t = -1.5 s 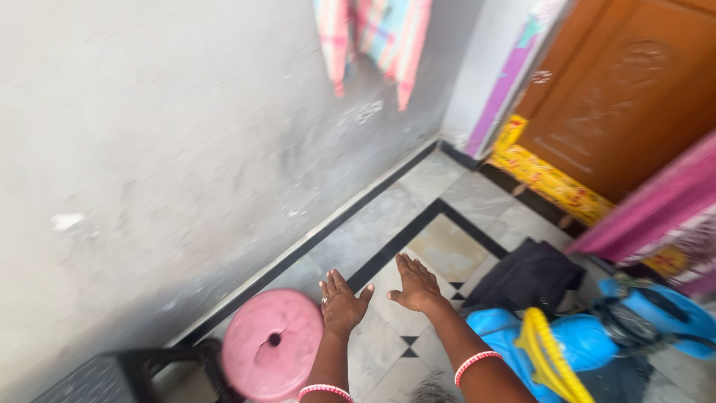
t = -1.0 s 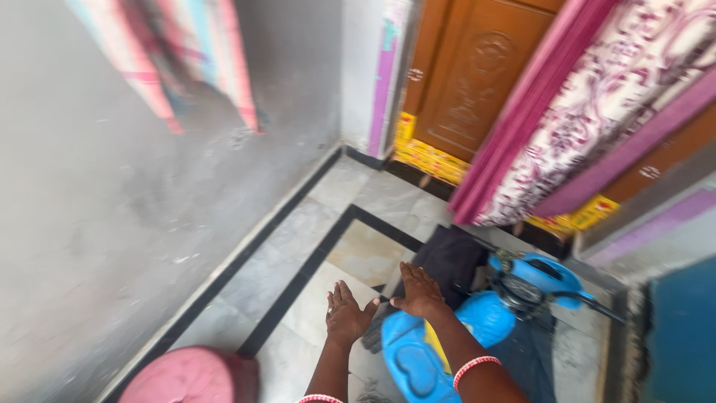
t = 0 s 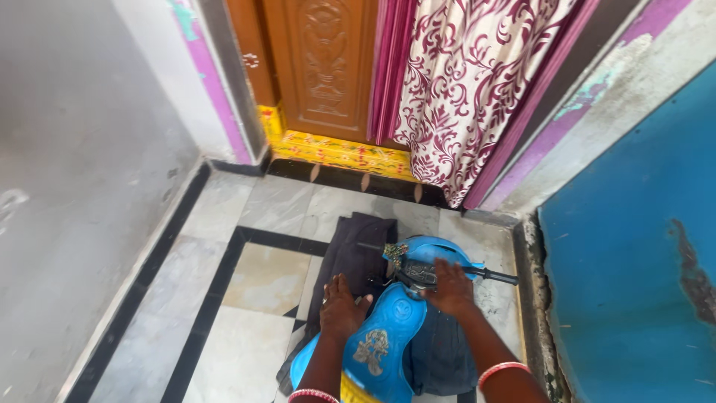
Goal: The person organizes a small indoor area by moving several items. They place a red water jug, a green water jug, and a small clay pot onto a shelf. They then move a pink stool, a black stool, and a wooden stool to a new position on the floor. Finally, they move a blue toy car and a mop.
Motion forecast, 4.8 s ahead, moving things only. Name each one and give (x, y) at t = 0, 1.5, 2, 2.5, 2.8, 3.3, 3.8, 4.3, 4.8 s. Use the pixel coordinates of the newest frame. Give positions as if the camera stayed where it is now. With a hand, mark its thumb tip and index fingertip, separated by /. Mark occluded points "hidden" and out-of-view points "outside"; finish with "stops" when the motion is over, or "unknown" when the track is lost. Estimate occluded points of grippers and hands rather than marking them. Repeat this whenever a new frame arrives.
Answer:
blue toy tricycle with yellow backrest: (386, 327) (367, 328) (309, 321) (256, 340) (261, 340) (267, 342) (267, 342) (282, 337) (274, 338)
left hand: (372, 297)/(338, 273) (350, 286)/(344, 267) (247, 292)/(235, 283) (164, 360)/(144, 359) (181, 362)/(167, 368) (205, 372)/(172, 353) (300, 374)/(270, 349) (331, 391)/(323, 379) (320, 380)/(310, 368)
right hand: (423, 294)/(439, 257) (464, 268)/(463, 261) (363, 240)/(357, 227) (263, 257)/(256, 249) (248, 263)/(242, 242) (283, 297)/(282, 272) (322, 332)/(324, 304) (334, 358)/(342, 356) (323, 351)/(325, 349)

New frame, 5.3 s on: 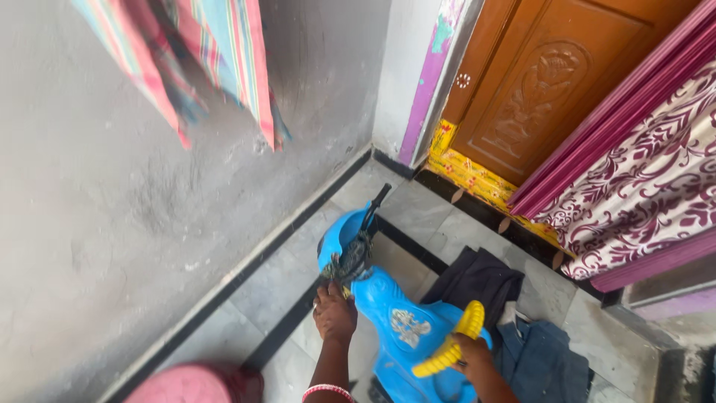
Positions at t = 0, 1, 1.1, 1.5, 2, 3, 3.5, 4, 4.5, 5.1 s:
blue toy tricycle with yellow backrest: (394, 311) (384, 271) (384, 267) (365, 245) (355, 218) (347, 218) (352, 194) (361, 181) stops
left hand: (352, 299)/(332, 282) (316, 269)/(296, 266) (315, 272)/(296, 272) (315, 274)/(288, 286) (338, 262)/(317, 290) (331, 239)/(323, 270) (351, 225)/(333, 228) (354, 223)/(332, 218) (342, 183)/(317, 172) (352, 107)/(325, 82)
right hand: (448, 330)/(452, 334) (455, 256)/(459, 255) (453, 249)/(459, 246) (420, 201)/(425, 195) (394, 162)/(389, 156) (377, 155)/(375, 142) (362, 190)/(351, 176) (360, 208)/(345, 191) (356, 174)/(341, 153) (368, 111)/(353, 80)

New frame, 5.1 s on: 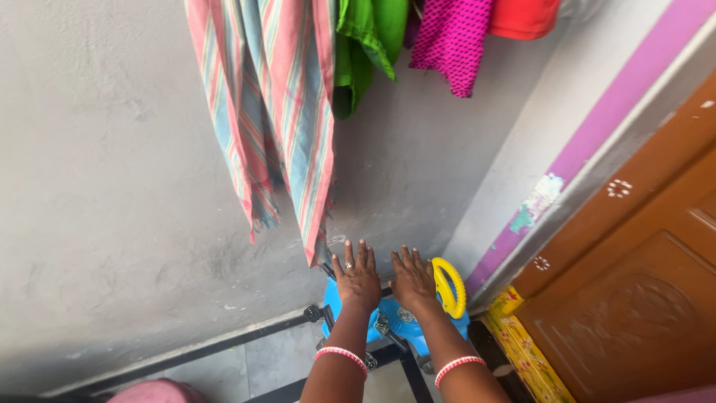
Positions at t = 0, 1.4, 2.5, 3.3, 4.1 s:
left hand: (379, 277)/(370, 248) (394, 368)/(411, 325) unknown
right hand: (393, 285)/(397, 253) (399, 395)/(438, 361) unknown

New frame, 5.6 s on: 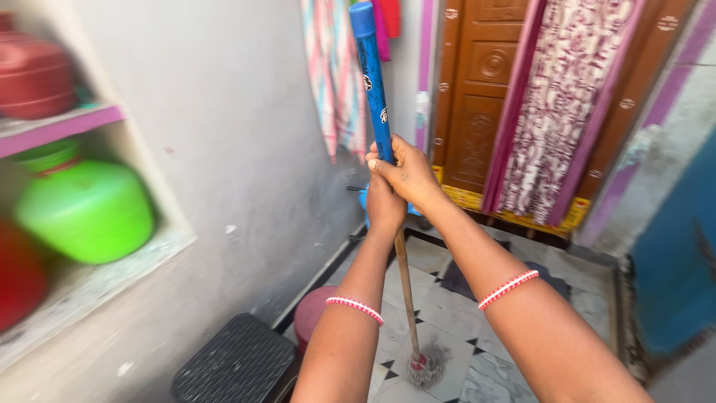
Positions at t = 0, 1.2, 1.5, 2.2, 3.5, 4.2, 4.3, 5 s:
mop with blue-topped wooden handle: (397, 229) (242, 375) outside hidden outside outside outside outside
left hand: (402, 168)/(385, 156) (206, 321)/(222, 331) (35, 395)/(79, 395) unknown
right hand: (370, 163)/(373, 150) (136, 302)/(128, 272) outside unknown

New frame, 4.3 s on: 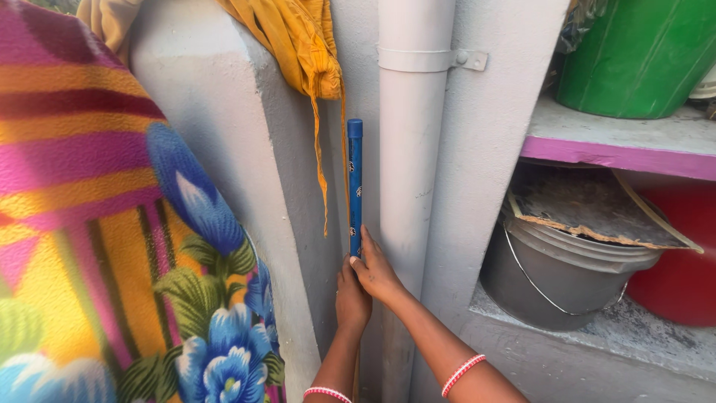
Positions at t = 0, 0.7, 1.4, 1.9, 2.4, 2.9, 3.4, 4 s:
mop with blue-topped wooden handle: (356, 274) (352, 267) (344, 295) (344, 295) (344, 295) hidden hidden hidden
left hand: (365, 274)/(348, 255) (371, 276)/(343, 255) (388, 283)/(364, 260) (553, 355)/(517, 305) outside unknown
right hand: (352, 259)/(366, 225) (348, 257)/(364, 228) (392, 277)/(407, 251) (562, 355)/(587, 318) outside unknown

